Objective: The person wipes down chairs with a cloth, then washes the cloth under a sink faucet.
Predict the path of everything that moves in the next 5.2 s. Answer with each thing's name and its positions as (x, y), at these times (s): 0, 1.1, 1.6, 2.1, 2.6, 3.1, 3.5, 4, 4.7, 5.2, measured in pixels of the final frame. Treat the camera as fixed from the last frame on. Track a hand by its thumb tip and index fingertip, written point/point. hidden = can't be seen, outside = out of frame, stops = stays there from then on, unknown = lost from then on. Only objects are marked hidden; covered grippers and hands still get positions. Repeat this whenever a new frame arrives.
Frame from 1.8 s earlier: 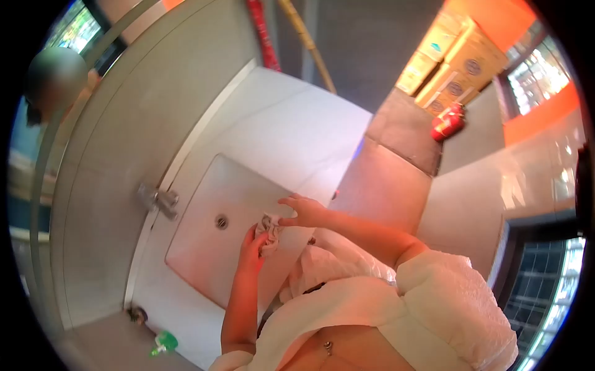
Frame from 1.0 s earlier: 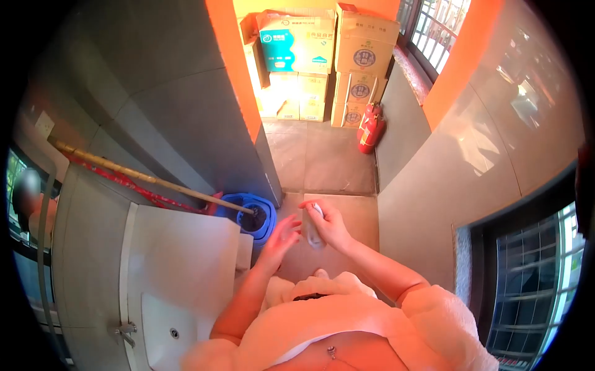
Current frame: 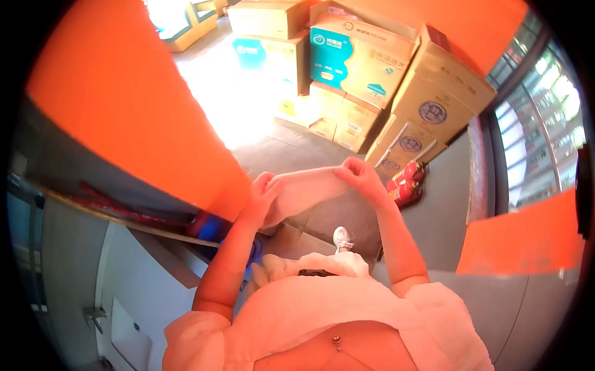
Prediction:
white cleaning cloth: (302, 190) (282, 75) (218, 61) (181, 68) (139, 77) (141, 102) (157, 150) (169, 140) (162, 158) (173, 137)
left hand: (286, 181)/(283, 184) (275, 65)/(279, 66) (218, 56)/(223, 55) (176, 65)/(180, 66) (141, 70)/(136, 74) (164, 99)/(163, 106) (186, 137)/(191, 146) stops
right hand: (341, 170)/(348, 174) (278, 74)/(276, 73) (222, 5)/(218, 6) (154, 32)/(152, 34) (139, 79)/(139, 83) (142, 105)/(141, 105) (160, 147)/(154, 153) (166, 144)/(161, 149) (164, 157)/(161, 162) (174, 134)/(167, 138)

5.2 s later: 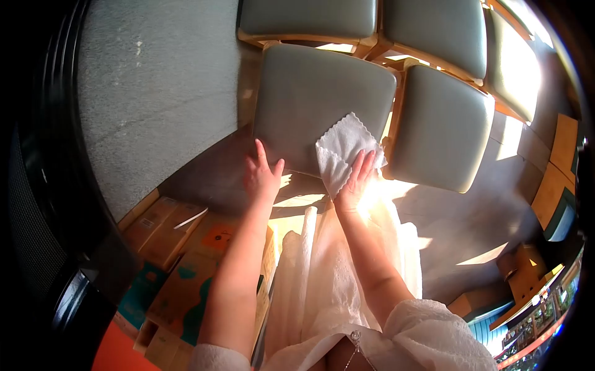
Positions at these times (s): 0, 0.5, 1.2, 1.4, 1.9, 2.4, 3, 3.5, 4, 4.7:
white cleaning cloth: (347, 153) (345, 76) (293, 154) (343, 149) (355, 130) (361, 124) (349, 112) (274, 136) (327, 83) (494, 154)
wooden stool with gray cushion: (323, 111) (323, 111) (323, 111) (323, 111) (323, 111) (323, 112) (313, 107) (309, 111) stops
left hand: (281, 161)/(256, 139) (281, 162)/(256, 141) (258, 146)/(248, 137) (271, 135)/(250, 123) (272, 140)/(252, 131) (277, 132)/(254, 129) (268, 133)/(243, 135) (247, 157)/(273, 158) (292, 125)/(294, 152) (361, 65)/(352, 99)
right hand: (349, 163)/(368, 147) (334, 68)/(341, 51) (292, 177)/(284, 161) (344, 159)/(357, 139) (348, 149)/(368, 129) (366, 123)/(395, 108) (356, 107)/(379, 92) (271, 147)/(264, 128) (317, 94)/(318, 72) (495, 150)/(492, 153)

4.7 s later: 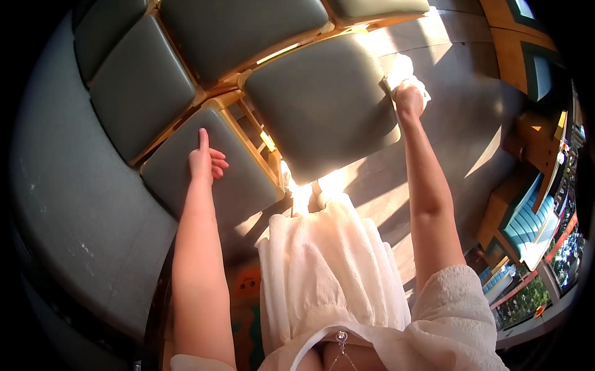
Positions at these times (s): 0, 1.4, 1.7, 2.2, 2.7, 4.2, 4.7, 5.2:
white cleaning cloth: (403, 80) (308, 154) (378, 77) (304, 60) (316, 143) outside outside outside
left hand: (203, 127)/(219, 157) (204, 127)/(219, 157) (203, 127)/(219, 157) (201, 128)/(220, 158) (200, 128)/(220, 159) (210, 2)/outside outside outside
right hand: (401, 77)/(402, 80) (310, 178)/(307, 163) (354, 86)/(363, 70) (293, 71)/(292, 53) (298, 159)/(304, 142) outside outside outside

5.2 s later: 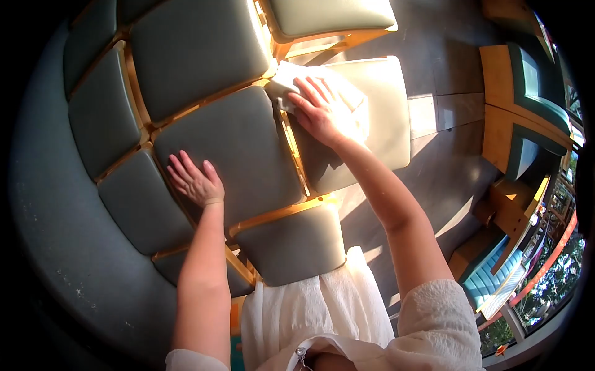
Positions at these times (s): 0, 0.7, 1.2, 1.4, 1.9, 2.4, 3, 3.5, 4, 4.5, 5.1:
white cleaning cloth: (321, 96) (304, 122) (238, 191) (255, 137) (231, 197) (180, 169) (202, 143) (175, 232) (134, 221) (132, 185) (194, 176)
left hand: (206, 161)/(182, 151) (205, 162)/(181, 152) (168, 210)/(167, 205) (167, 250)/(183, 261) (162, 252)/(184, 266) (164, 250)/(186, 265) stops
right hand: (303, 108)/(298, 94) (282, 124)/(285, 106) (233, 204)/(220, 192) (233, 131)/(239, 108) (233, 214)/(220, 205) (178, 197)/(169, 188) (181, 154)/(178, 137) (173, 245)/(166, 239) (122, 235)/(116, 226) (136, 203)/(128, 194) (198, 176)/(189, 160)

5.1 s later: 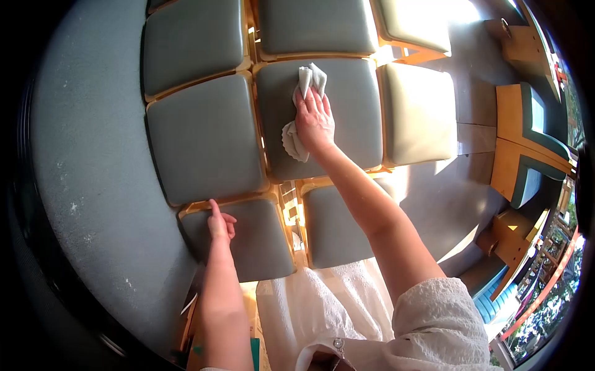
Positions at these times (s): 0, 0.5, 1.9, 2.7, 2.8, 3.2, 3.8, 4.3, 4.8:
white cleaning cloth: (305, 109) (426, 165) (514, 288) (554, 125) (549, 91) outside outside outside (432, 9)
left hand: (214, 197)/(234, 220) (272, 287)/(293, 294) (518, 288)/(510, 283) (563, 171)/(559, 164) (557, 155)/(553, 148) (456, 104)/(447, 108) (396, 97)/(394, 119) stops
right hand: (308, 111)/(307, 92) (439, 168)/(438, 165) (516, 288)/(521, 279) (548, 105)/(540, 99) (551, 77)/(544, 72) (458, 8)/outside outside outside (439, 24)/(438, 10)

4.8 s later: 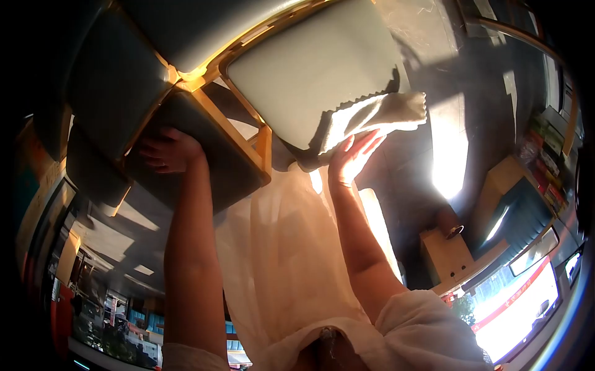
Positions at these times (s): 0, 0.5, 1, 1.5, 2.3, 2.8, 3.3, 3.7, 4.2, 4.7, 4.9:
white cleaning cloth: (372, 118) (282, 62) (375, 95) outside (213, 18) hidden (164, 36) outside outside (430, 64) outside
right hand: (349, 135)/(379, 128) (276, 68)/(275, 41) (334, 110)/(352, 90) outside (200, 55)/(190, 34) outside (162, 64)/(146, 55) outside (318, 39)/(310, 22) (442, 62)/(433, 45) outside

